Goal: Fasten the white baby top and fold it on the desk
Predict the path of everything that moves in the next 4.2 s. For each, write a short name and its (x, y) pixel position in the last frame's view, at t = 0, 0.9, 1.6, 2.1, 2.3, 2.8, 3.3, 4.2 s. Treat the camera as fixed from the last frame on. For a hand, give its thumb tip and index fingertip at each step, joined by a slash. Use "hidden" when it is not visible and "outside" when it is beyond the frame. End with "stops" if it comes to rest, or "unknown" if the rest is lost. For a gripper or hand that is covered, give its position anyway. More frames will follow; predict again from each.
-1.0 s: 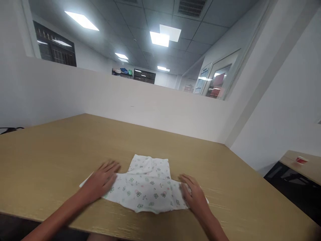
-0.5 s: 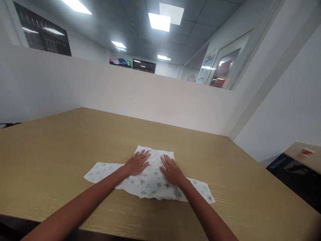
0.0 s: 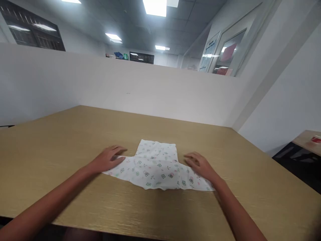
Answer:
white patterned baby top: (156, 167) (162, 167) (152, 164) (156, 163) (156, 165) (156, 163) (155, 174) (155, 173)
left hand: (124, 157)/(127, 150) (148, 153)/(149, 145) (138, 145)/(139, 145) (142, 146)/(140, 146) (144, 144)/(142, 142) (143, 142)/(145, 142) (141, 161)/(143, 158) (141, 165)/(143, 158)
right hand: (187, 159)/(184, 156) (206, 173)/(205, 170) (161, 154)/(161, 160) (172, 151)/(175, 153) (172, 149)/(173, 149) (174, 148)/(173, 147) unknown

